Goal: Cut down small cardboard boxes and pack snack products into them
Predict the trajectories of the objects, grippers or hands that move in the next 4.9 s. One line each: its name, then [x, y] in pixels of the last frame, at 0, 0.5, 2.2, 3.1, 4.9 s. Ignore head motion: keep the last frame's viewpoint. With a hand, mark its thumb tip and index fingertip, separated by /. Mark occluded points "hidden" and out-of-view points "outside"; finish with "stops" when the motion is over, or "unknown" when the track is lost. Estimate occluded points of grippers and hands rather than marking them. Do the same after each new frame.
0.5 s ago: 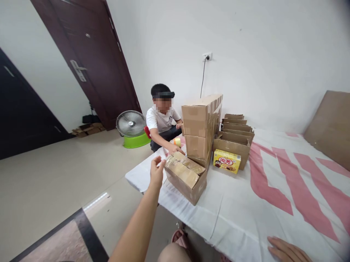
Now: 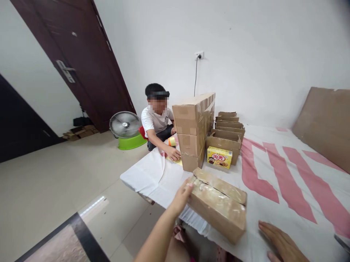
small taped cardboard box: [217, 205] [262, 216] [261, 211] [258, 208] [262, 211]
green utility knife: [343, 242] [343, 242] [343, 242] [309, 193] hidden
left hand: [193, 182]/[196, 177] [229, 194]/[225, 181] [230, 205]/[228, 189] [226, 200]/[229, 189] [228, 203]/[224, 183]
right hand: [270, 251]/[260, 228] [283, 236]/[280, 215] unknown

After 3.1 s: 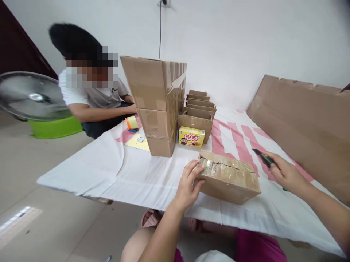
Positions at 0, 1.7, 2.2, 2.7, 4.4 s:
small taped cardboard box: [227, 178] [230, 180] [232, 187] [229, 184] [216, 169]
green utility knife: [266, 159] hidden hidden hidden [283, 207]
red snack packet: hidden hidden [221, 174] [221, 174] [257, 178]
left hand: [201, 179]/[205, 168] [203, 181]/[200, 163] [212, 192]/[204, 193] [214, 189]/[208, 179] [194, 174]/[191, 176]

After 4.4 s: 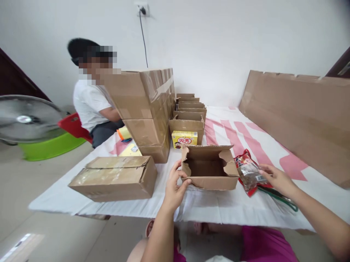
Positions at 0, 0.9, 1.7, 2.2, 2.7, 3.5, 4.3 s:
small taped cardboard box: [209, 169] [211, 191] [213, 192] [213, 193] [210, 177] [192, 150] [192, 150]
red snack packet: [250, 172] [249, 170] [249, 170] [249, 170] [249, 170] [249, 170] [262, 169]
left hand: [188, 178]/[186, 180] [190, 182]/[186, 186] [188, 179]/[190, 181] [189, 179]/[191, 180] [180, 175]/[166, 160] [188, 174]/[180, 161] [214, 192]/[213, 179]
right hand: [260, 167]/[261, 166] [230, 170]/[214, 170] [235, 177]/[214, 179] [219, 175]/[205, 171] [233, 165]/[232, 154] [216, 170]/[213, 161] [256, 169]/[252, 170]

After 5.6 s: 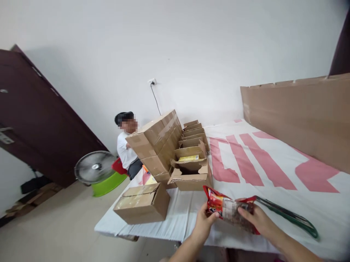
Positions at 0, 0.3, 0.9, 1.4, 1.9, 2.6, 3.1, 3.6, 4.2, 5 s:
small taped cardboard box: [142, 203] [142, 203] [142, 203] [142, 203] [142, 203] [142, 203] [148, 200] [177, 189] [222, 202] [231, 204]
green utility knife: [287, 216] [287, 216] [287, 216] [287, 216] [287, 216] [287, 216] [287, 216] [287, 216] [287, 216] [270, 191]
red snack packet: [231, 210] [192, 192] [189, 189] [192, 182] [190, 169] [193, 169] stops
left hand: [219, 212]/[217, 202] [186, 200]/[183, 193] [192, 209]/[192, 195] [201, 200]/[193, 182] [199, 179]/[191, 169] [193, 225]/[194, 212] [129, 205]/[130, 207] [168, 199]/[163, 192] [200, 212]/[193, 190] [207, 226]/[197, 187]
right hand: [238, 206]/[233, 201] [224, 206]/[223, 202] [224, 216]/[222, 216] [223, 219]/[222, 221] [223, 219]/[222, 221] [222, 220]/[222, 221] [222, 218]/[221, 220] [223, 217]/[220, 213] [244, 199]/[242, 193] [272, 193]/[273, 189]

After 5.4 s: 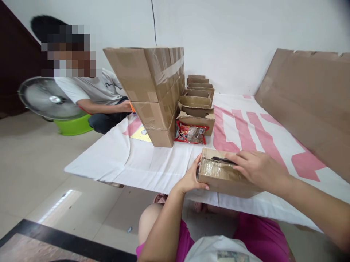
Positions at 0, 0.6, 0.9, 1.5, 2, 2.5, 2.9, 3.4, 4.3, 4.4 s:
green utility knife: [224, 161] [241, 166] [261, 170] [282, 188] hidden hidden hidden hidden hidden [284, 185]
right hand: [235, 163]/[226, 156] [263, 169]/[241, 164] [281, 169]/[258, 167] [281, 188]/[273, 180] [259, 173]/[254, 172] [239, 165]/[231, 159] [238, 164]/[230, 161] [236, 163]/[234, 166] [262, 171]/[258, 174] [272, 169]/[269, 172]

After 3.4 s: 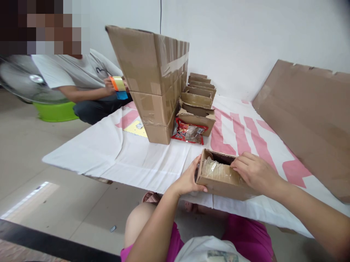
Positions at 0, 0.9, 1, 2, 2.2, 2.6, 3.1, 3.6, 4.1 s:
right hand: [235, 166]/[233, 169] [261, 175]/[257, 178] [271, 175]/[268, 176] [292, 184]/[294, 187] [268, 177]/[265, 165] [247, 179]/[238, 172] [246, 178]/[238, 172] [233, 168]/[232, 166] [234, 166]/[233, 168]

